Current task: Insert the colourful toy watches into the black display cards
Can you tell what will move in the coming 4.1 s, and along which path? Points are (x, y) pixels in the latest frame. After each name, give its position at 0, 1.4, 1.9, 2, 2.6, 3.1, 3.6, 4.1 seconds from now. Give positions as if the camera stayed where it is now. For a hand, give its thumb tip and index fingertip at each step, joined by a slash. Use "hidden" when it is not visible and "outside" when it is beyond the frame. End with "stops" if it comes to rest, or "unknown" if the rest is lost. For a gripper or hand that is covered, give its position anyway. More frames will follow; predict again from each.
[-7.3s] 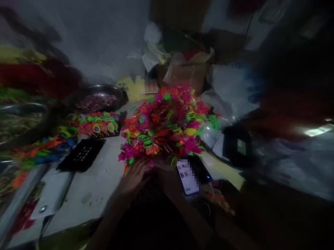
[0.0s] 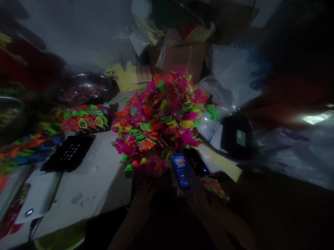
left hand: (147, 202)/(156, 186) (118, 160)/(119, 155) unknown
right hand: (184, 189)/(185, 175) (191, 184)/(186, 181) (186, 181)/(185, 170) (187, 181)/(185, 172) (189, 182)/(186, 180) (187, 181)/(184, 172) (186, 182)/(184, 173) (190, 186)/(185, 179)

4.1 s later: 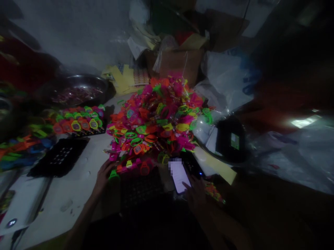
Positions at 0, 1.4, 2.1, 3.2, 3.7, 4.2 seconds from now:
green toy watch: hidden (93, 199) (161, 174) (153, 166) stops
left hand: (116, 172)/(117, 166) (90, 205)/(88, 199) (147, 211)/(149, 194) (147, 215)/(147, 201) stops
right hand: (187, 190)/(182, 183) (174, 194)/(172, 184) (158, 177)/(157, 170) (155, 174)/(152, 167) (152, 170)/(151, 165) (151, 173)/(151, 165)

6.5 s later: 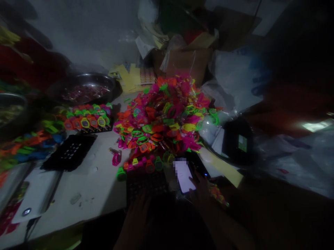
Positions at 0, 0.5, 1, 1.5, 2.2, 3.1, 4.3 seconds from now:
pink toy watch: (116, 158) (116, 158) (117, 160) (95, 166) (105, 191) (109, 191) (127, 200)
left hand: (150, 211)/(150, 199) (108, 174)/(109, 173) (116, 168)/(115, 166) (94, 169)/(92, 174) (109, 186)/(103, 185) (111, 186)/(108, 186) (133, 194)/(133, 188)
right hand: (191, 188)/(189, 178) (192, 187)/(189, 179) (194, 189)/(190, 182) (189, 186)/(187, 176) (181, 181)/(180, 169) (188, 178)/(190, 166) (187, 178)/(184, 170)

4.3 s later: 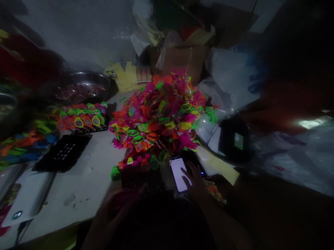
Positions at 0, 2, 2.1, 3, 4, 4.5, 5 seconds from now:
pink toy watch: (120, 201) hidden (132, 200) (166, 163) (161, 164) hidden hidden
right hand: (183, 177)/(180, 168) (188, 185)/(186, 178) (182, 190)/(179, 183) (164, 170)/(161, 167) (162, 171)/(156, 162) unknown

